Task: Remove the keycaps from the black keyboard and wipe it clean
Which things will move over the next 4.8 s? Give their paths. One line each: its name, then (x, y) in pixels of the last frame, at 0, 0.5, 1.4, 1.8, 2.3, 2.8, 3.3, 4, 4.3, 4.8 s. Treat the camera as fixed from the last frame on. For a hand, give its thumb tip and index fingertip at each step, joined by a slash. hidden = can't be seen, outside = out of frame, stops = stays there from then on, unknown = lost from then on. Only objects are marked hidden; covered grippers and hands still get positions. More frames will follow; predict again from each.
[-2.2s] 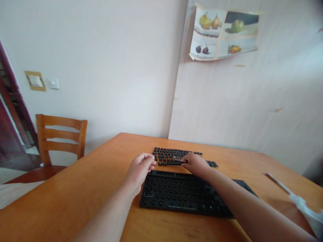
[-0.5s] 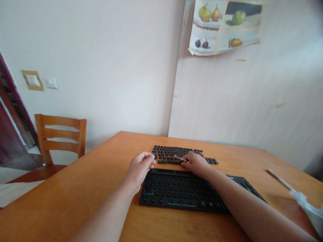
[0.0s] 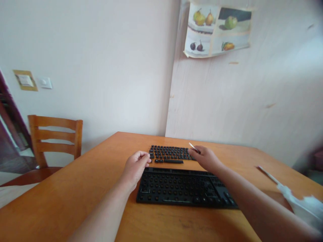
wire keycap puller with black handle: (197, 151) (240, 165) (254, 159) (247, 156) (250, 160) (248, 161) (246, 165) (246, 166) (246, 166) (245, 162)
left hand: (151, 155)/(150, 157) (143, 156)/(142, 159) (142, 160)/(141, 164) (141, 160)/(140, 164) (141, 160)/(140, 164) (143, 162)/(141, 165) (145, 161)/(143, 165) (146, 162)/(145, 164) (146, 161)/(145, 163) (147, 159)/(145, 160)
right hand: (189, 151)/(194, 158) (241, 154)/(232, 161) (255, 156)/(250, 157) (249, 154)/(242, 156) (250, 156)/(244, 159) (245, 159)/(243, 160) (243, 162)/(242, 163) (239, 162)/(239, 164) (238, 162)/(238, 164) (241, 157)/(238, 160)

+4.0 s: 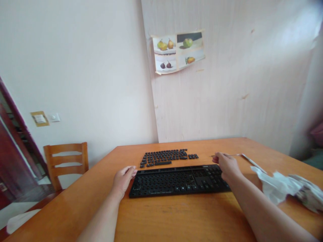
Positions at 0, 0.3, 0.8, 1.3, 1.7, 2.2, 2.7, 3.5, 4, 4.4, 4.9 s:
wire keycap puller with black handle: (221, 156) (220, 156) (217, 152) (186, 174) (184, 176) (185, 177) (182, 177) (184, 179) (185, 177) (187, 173) (192, 169)
small black keycap: hidden hidden hidden hidden hidden hidden hidden hidden hidden (179, 182) (179, 170)
left hand: (136, 167)/(137, 169) (136, 167)/(137, 169) (135, 165)/(136, 166) (151, 152)/(152, 155) (160, 160)/(160, 164) (166, 167)/(166, 171) (169, 168)/(169, 171) (169, 169)/(169, 170) (171, 173)/(170, 170) (171, 174)/(170, 170) (177, 169)/(179, 169)
right hand: (215, 154)/(216, 155) (214, 154)/(215, 156) (212, 149)/(212, 152) (180, 174)/(183, 179) (178, 180)/(180, 184) (179, 182)/(180, 186) (178, 181)/(179, 186) (175, 185)/(178, 187) (175, 177)/(181, 188) (177, 172)/(181, 181) (182, 166)/(184, 173)

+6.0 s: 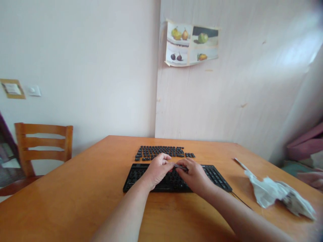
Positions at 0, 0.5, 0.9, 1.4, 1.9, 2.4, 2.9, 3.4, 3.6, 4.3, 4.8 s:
wire keycap puller with black handle: (183, 168) (180, 152) (176, 154) (175, 155) (176, 154) (175, 176) (175, 180) (176, 164) (189, 159) (189, 171) (188, 174)
small black keycap: (175, 165) (176, 158) (172, 159) stops
left hand: (175, 163)/(172, 160) (150, 148)/(151, 151) (148, 147)/(148, 149) (147, 147)/(146, 149) (146, 147)/(146, 149) (145, 146)/(144, 149) (144, 147)/(143, 149) (146, 147)/(145, 149) (147, 147)/(146, 150) (160, 152)/(159, 155) (162, 153)/(160, 157)
right hand: (179, 169)/(177, 169) (178, 159)/(178, 158) (175, 161)/(175, 159) (175, 161)/(174, 160) (174, 159)/(174, 158) (172, 189)/(172, 185) (174, 187)/(176, 189) (173, 169)/(173, 170) (186, 156)/(183, 162) (183, 174)/(182, 177) (182, 179)/(180, 181)

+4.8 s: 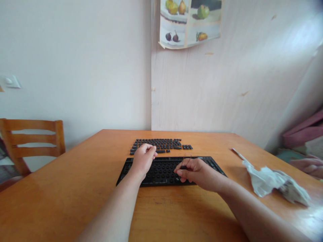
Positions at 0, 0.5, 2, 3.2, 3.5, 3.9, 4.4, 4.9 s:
wire keycap puller with black handle: (184, 167) (185, 167) (184, 164) (181, 169) (184, 166) (191, 158) (188, 160) (185, 168)
small black keycap: hidden hidden hidden hidden (178, 177) (181, 167) (174, 163) (172, 159)
left hand: (156, 147)/(155, 151) (157, 148)/(156, 151) (169, 157)/(168, 160) (170, 161)/(169, 164) (170, 161)/(169, 164) (171, 161)/(169, 164) (178, 165)/(177, 165) (174, 162)/(172, 157)
right hand: (178, 173)/(176, 175) (179, 172)/(176, 172) (175, 166)/(180, 174) (173, 174)/(177, 179) (176, 169)/(181, 180) (182, 159)/(183, 169) (177, 160)/(177, 169) (178, 167)/(174, 161)

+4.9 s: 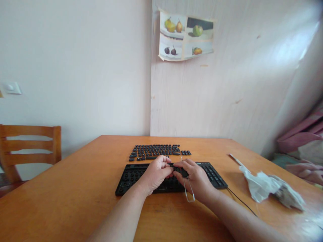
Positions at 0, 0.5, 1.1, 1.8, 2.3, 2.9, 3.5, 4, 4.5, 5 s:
wire keycap puller with black handle: (184, 174) (187, 168) (179, 156) (176, 156) (176, 155) (188, 161) (190, 171) (190, 172) (193, 174) (190, 174)
small black keycap: (172, 165) (176, 163) (173, 157) stops
left hand: (174, 168)/(172, 163) (168, 161)/(166, 156) (151, 150)/(151, 151) (153, 150)/(153, 152) (153, 150)/(153, 152) (158, 152)/(157, 155) (160, 154)/(159, 157) (161, 155)/(161, 158) (162, 156)/(161, 159) (162, 158)/(162, 161)
right hand: (177, 173)/(174, 167) (180, 167)/(178, 165) (176, 158)/(175, 156) (175, 159)/(173, 156) (174, 157)/(173, 154) (179, 167)/(184, 167) (181, 173)/(189, 182) (182, 175)/(186, 182) (183, 175)/(189, 183) (181, 176)/(186, 181)

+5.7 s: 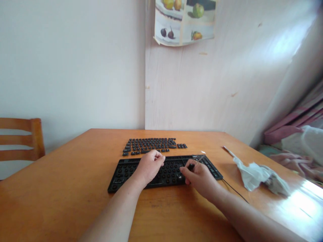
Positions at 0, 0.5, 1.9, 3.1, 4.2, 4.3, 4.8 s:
wire keycap puller with black handle: (191, 167) (190, 169) (188, 167) (190, 159) (178, 151) stops
small black keycap: hidden hidden (176, 169) (179, 154) (172, 150) stops
left hand: (166, 156)/(164, 161) (166, 157)/(164, 161) (176, 172)/(176, 169) (161, 152)/(161, 153) (158, 149)/(157, 152) unknown
right hand: (181, 168)/(186, 175) (178, 174)/(183, 178) (178, 166)/(178, 171) (184, 157)/(181, 155) (175, 151)/(173, 150) stops

